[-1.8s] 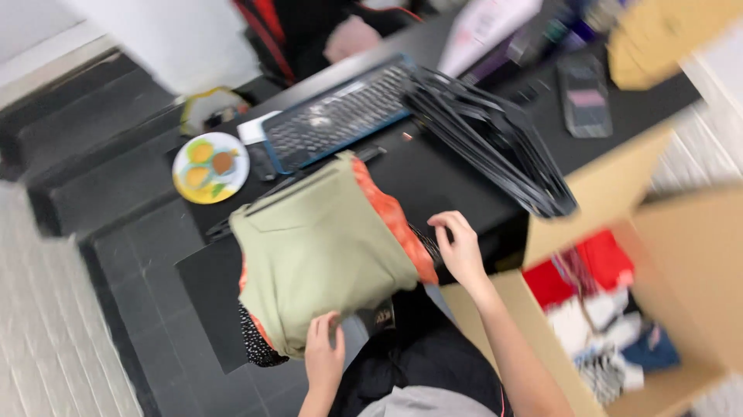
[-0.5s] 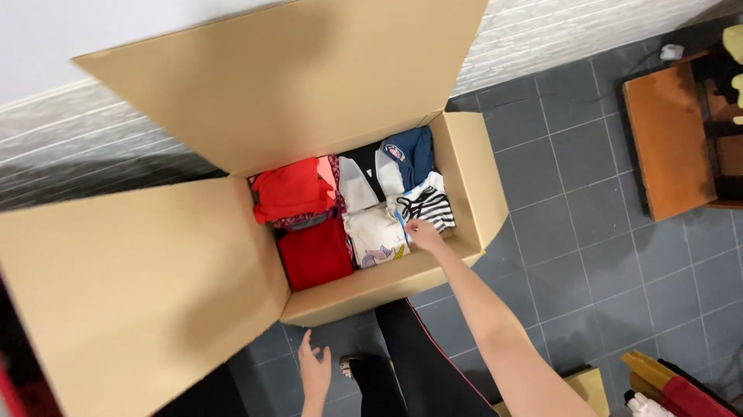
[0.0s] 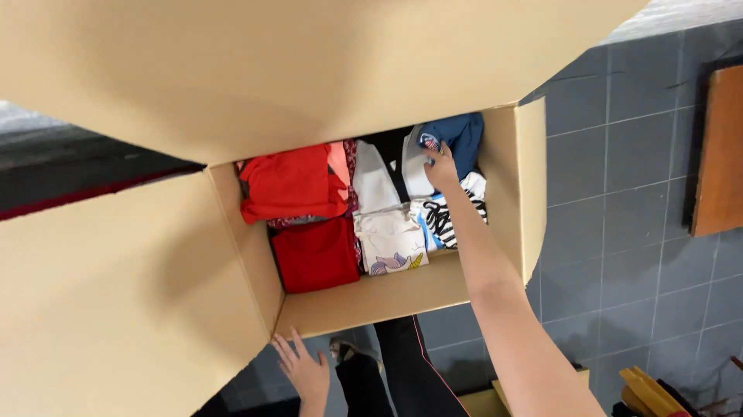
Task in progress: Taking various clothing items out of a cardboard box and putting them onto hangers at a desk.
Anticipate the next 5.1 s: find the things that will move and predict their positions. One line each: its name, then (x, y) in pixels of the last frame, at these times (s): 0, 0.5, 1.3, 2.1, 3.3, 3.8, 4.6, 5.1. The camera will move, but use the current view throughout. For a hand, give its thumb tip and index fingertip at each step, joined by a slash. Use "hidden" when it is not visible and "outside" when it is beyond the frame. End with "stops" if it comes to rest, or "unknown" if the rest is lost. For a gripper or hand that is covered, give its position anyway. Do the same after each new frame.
blue T-shirt with chest badge: (455, 139) (447, 166) outside outside outside outside outside outside
left hand: (319, 353)/(290, 330) (328, 340)/(301, 325) outside outside outside outside outside outside
right hand: (428, 165)/(422, 153) (455, 193)/(451, 197) outside outside outside outside outside outside

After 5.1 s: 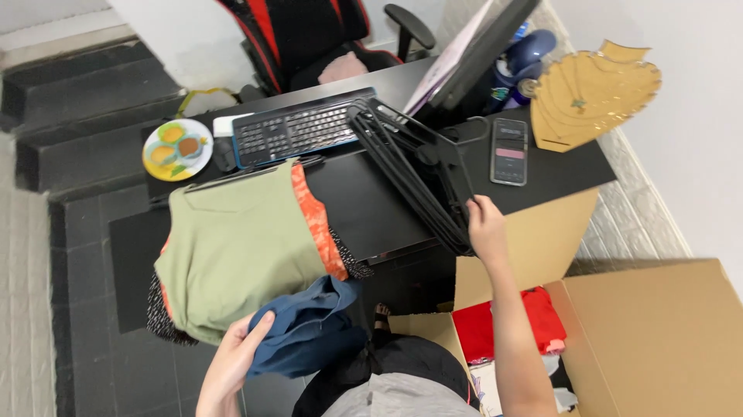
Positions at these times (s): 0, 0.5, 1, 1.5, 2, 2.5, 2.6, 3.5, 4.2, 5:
blue T-shirt with chest badge: (304, 330) (268, 327) (227, 382) outside outside (215, 404) (211, 412) (204, 404) (217, 386) (251, 395)
black plastic hanger: (427, 156) (432, 248) (354, 282) (233, 361) outside outside outside (167, 408) (222, 362) (207, 392)
left hand: (272, 313)/(291, 315) (208, 325)/(206, 353) outside outside outside outside outside outside outside outside
right hand: (472, 204)/(471, 201) (505, 263)/(500, 264) (406, 285)/(402, 285) (290, 327)/(290, 324) (249, 363)/(246, 343) (267, 299)/(253, 296) (271, 298)/(261, 297) (182, 398)/(183, 385) (239, 350)/(233, 350) (357, 347)/(352, 332)

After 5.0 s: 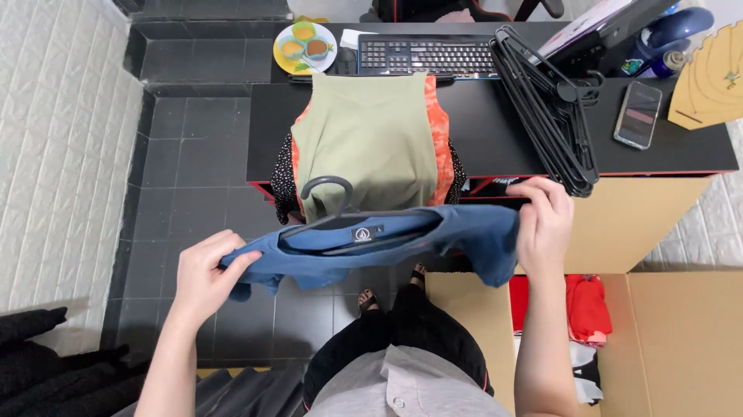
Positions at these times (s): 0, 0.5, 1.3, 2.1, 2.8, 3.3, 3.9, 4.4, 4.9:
blue T-shirt with chest badge: (371, 246) (363, 236) (373, 110) (377, 131) (365, 132) stops
black plastic hanger: (348, 222) (395, 196) (396, 2) (379, 58) hidden hidden hidden hidden hidden
white sleeveless top with black neckline: (586, 373) (586, 373) (586, 373) (586, 373) (586, 373) (586, 373) (586, 373) (577, 370) (650, 382)
left hand: (262, 250)/(246, 264) (239, 248)/(237, 220) (277, 134)/(265, 136) (292, 167)/(293, 172) (369, 232)/(369, 235) (420, 277)/(418, 277) (444, 304)/(442, 304) (455, 293)/(455, 295) (569, 349)/(554, 340)
right hand: (517, 201)/(504, 195) (490, 212)/(487, 204) (466, 17)/(463, 11) (454, 79)/(452, 72) (492, 311)/(487, 305) (504, 384)/(502, 378) (544, 382)/(545, 380) (538, 378)/(535, 379) (599, 377)/(600, 379)

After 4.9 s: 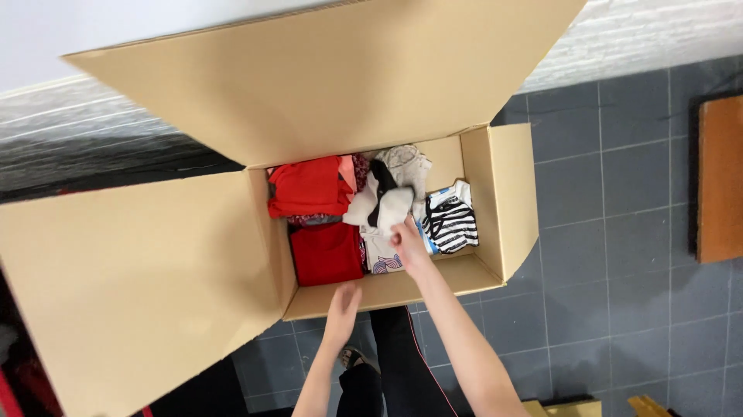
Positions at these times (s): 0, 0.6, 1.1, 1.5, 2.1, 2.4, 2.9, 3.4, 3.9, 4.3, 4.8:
white sleeveless top with black neckline: (381, 203) (248, 376) outside outside outside outside outside outside outside outside outside
left hand: (357, 291)/(353, 286) outside/(214, 385) outside outside outside outside outside outside outside outside outside
right hand: (390, 228)/(393, 222) (313, 341)/(287, 333) outside outside outside outside outside outside outside outside outside

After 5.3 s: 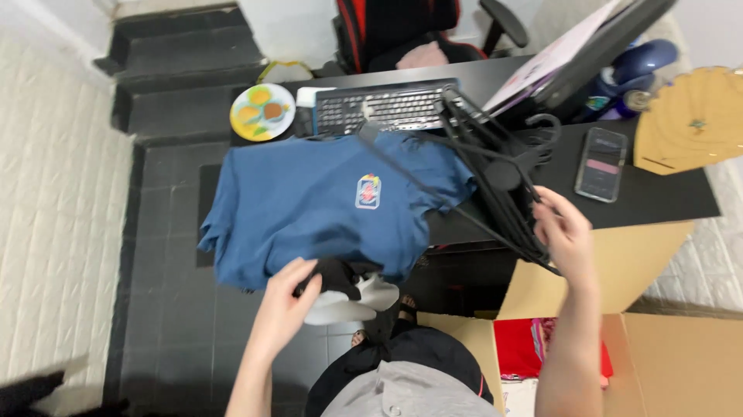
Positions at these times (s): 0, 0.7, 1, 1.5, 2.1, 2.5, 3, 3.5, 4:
white sleeveless top with black neckline: (346, 292) (298, 316) (304, 341) (304, 348) (283, 342) (279, 340) (308, 334) (309, 332) (313, 336)
black plastic hanger: (476, 185) (380, 310) (318, 344) (302, 365) (272, 395) (254, 331) (253, 345) (288, 346) (289, 356)
left hand: (318, 277)/(325, 278) (241, 340)/(260, 329) (255, 366)/(256, 350) (250, 391)/(254, 371) outside/(225, 404) (155, 416)/(171, 389) (218, 371)/(226, 353) (195, 379)/(202, 366) (206, 377)/(210, 365)
right hand: (539, 209)/(534, 192) (442, 335)/(425, 328) (381, 351)/(369, 343) (313, 364)/(313, 363) (299, 334)/(297, 305) (367, 296)/(360, 279) (360, 320)/(348, 300) (329, 338)/(327, 332) (357, 352)/(352, 342)

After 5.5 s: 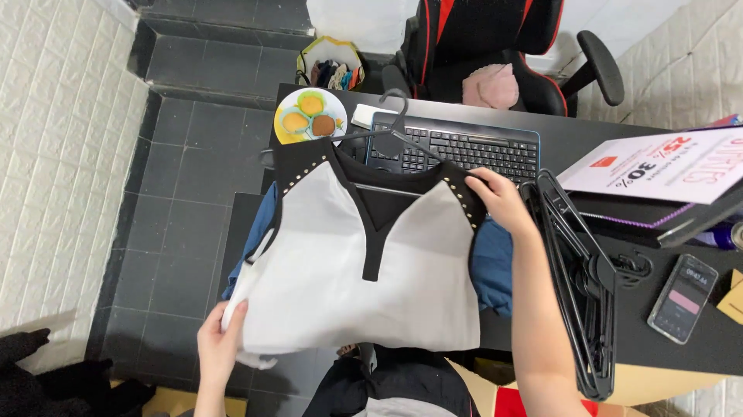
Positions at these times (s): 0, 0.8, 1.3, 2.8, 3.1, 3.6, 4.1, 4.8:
white sleeveless top with black neckline: (366, 261) (360, 263) (329, 244) stops
black plastic hanger: (387, 142) (378, 187) hidden hidden hidden hidden hidden hidden
dark red garment: (513, 406) (513, 406) (513, 406) (513, 406) (514, 410) outside outside outside
left hand: (244, 308)/(246, 315) (310, 322)/(307, 309) (339, 380)/(347, 372) outside outside outside outside outside
right hand: (469, 182)/(465, 181) (468, 234)/(464, 234) outside outside outside outside outside outside

